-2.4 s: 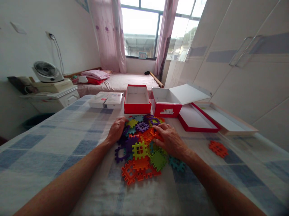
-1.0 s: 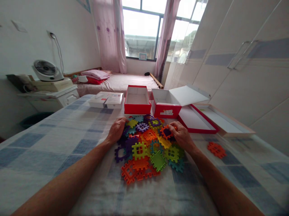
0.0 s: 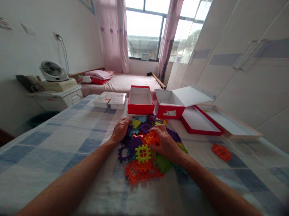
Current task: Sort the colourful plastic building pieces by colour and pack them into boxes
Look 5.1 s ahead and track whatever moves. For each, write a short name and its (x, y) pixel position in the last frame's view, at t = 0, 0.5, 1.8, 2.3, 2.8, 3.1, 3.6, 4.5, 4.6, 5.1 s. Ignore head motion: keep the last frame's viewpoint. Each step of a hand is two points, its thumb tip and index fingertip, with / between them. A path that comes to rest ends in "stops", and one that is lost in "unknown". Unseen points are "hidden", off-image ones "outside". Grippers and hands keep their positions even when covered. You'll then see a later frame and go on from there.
small bunch of orange building pieces: (152, 139) (205, 135) (223, 151) stops
bunch of orange building pieces: hidden hidden hidden (157, 130) (149, 139) (145, 139) (143, 141) (156, 125) (168, 124) (214, 146)
left hand: (128, 118)/(133, 122) (128, 119)/(132, 123) (128, 118)/(133, 123) (140, 132)/(141, 124) (135, 129)/(138, 123) (138, 130)/(139, 128) (139, 128)/(139, 131) (137, 125)/(141, 129) (136, 124)/(140, 128) (133, 121)/(137, 126)
right hand: (152, 145)/(150, 132) (198, 138)/(200, 128) (164, 124)/(163, 123) (159, 131)/(158, 133) (150, 137)/(148, 137) (145, 138)/(146, 139) (141, 140)/(143, 140) (157, 126)/(156, 120) (169, 123)/(168, 116) (215, 137)/(214, 134)

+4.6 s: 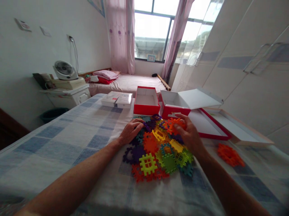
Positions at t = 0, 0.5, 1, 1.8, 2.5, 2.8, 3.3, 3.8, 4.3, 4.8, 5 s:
bunch of orange building pieces: (174, 125) (220, 150) (216, 150) (216, 150) (216, 150) (216, 150) (216, 150) hidden hidden hidden hidden
stack of orange building pieces: (149, 174) (149, 174) (149, 174) (145, 166) (146, 162) (143, 166) (149, 163) (219, 155) (227, 159) stops
lime green window piece: (148, 164) (148, 164) (148, 164) (160, 140) (160, 140) (160, 140) (160, 140) (160, 140) hidden hidden hidden
lime green square piece: (145, 122) (145, 122) (145, 122) (145, 122) (145, 122) (145, 122) (145, 122) (145, 122) (145, 122) (139, 121) (138, 120)
left hand: (142, 124)/(146, 128) (139, 121)/(143, 126) (138, 120)/(142, 126) (138, 120)/(142, 126) (138, 120)/(142, 126) (138, 121)/(141, 126) (138, 121)/(141, 126) (138, 120)/(141, 126) (163, 153)/(169, 140) (140, 121)/(142, 117) (136, 120)/(139, 114)
right hand: (175, 124)/(174, 117) (222, 142)/(220, 138) (148, 181)/(143, 157) (152, 174)/(149, 165) (153, 162)/(152, 161) (139, 174)/(143, 166) (152, 169)/(151, 165) (222, 157)/(220, 147) (177, 167)/(173, 146) (169, 162)/(167, 150) (157, 166)/(155, 148)

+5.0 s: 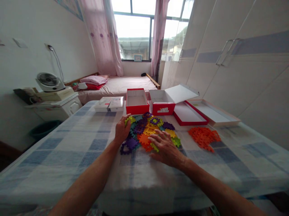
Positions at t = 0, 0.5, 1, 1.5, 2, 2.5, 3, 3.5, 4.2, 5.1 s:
lime green square piece: (130, 120) (130, 120) (130, 121) (135, 121) (134, 121) (133, 122) (131, 122) (131, 123) (136, 129) hidden
orange square piece: (144, 140) (143, 136) (144, 135) (157, 124) (207, 133) (202, 136) hidden hidden hidden hidden
orange window piece: hidden hidden hidden (141, 136) (141, 136) (141, 136) (141, 139) (162, 126) (204, 135) hidden
left hand: (129, 120)/(131, 115) (129, 121)/(131, 116) (131, 122)/(133, 117) (133, 123)/(135, 119) (132, 121)/(134, 119) (135, 122)/(133, 120) (128, 119)/(129, 124) (126, 119)/(128, 124) (136, 124)/(137, 126) (132, 123)/(133, 121)
right hand: (151, 154)/(148, 140) (148, 139)/(145, 134) (150, 135)/(149, 134) (161, 127)/(158, 125) (211, 132)/(209, 133) (171, 135)/(169, 133) (144, 141)/(142, 139) (170, 123)/(167, 125) (217, 130)/(215, 129) (150, 129)/(148, 124)

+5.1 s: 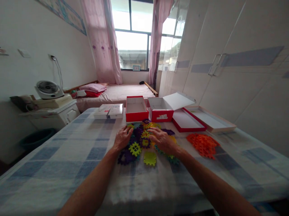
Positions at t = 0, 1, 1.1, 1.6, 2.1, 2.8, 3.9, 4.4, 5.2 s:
bunch of yellow building pieces: hidden hidden hidden (169, 141) (165, 142) (159, 144) (160, 141) (188, 125) (221, 140)
left hand: (132, 130)/(133, 128) (125, 123)/(130, 127) (126, 123)/(131, 127) (128, 124)/(132, 129) stops
right hand: (150, 136)/(148, 131) (162, 132)/(163, 128) (164, 132)/(163, 130) (168, 129)/(168, 129) (166, 142)/(168, 140) (162, 143)/(163, 144) (162, 144)/(159, 139) (185, 126)/(184, 124) (186, 132)/(183, 126)

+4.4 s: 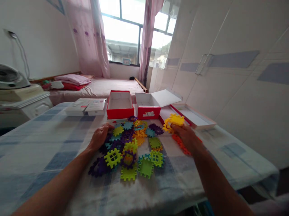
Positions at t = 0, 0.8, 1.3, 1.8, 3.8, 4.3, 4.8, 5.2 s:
bunch of yellow building pieces: (174, 123) (206, 139) stops
yellow building piece: (140, 139) (140, 139) (140, 139) (133, 130) (212, 140) stops
lime green square piece: (154, 143) (154, 143) (154, 143) (154, 143) (154, 143) (153, 143) (145, 145) (134, 138)
right hand: (171, 124)/(170, 122) (171, 130)/(170, 124) (138, 144)/(138, 130) (137, 134)/(136, 127) (211, 126)/(209, 123) (155, 147)/(154, 138) (149, 140)/(145, 138) (137, 133)/(127, 133)

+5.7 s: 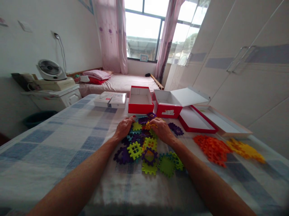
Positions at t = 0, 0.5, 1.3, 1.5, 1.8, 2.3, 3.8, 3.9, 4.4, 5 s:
yellow window piece: (149, 125) (161, 117) (237, 143) (238, 143) (238, 143) (238, 143) hidden hidden hidden hidden
right hand: (152, 125)/(149, 125) (168, 119)/(164, 114) (244, 144)/(236, 136) (233, 149)/(229, 145) (235, 148)/(232, 148) (236, 163)/(238, 164) (159, 121)/(158, 123) (159, 120)/(160, 125) (151, 124)/(150, 120) (151, 121)/(149, 124)

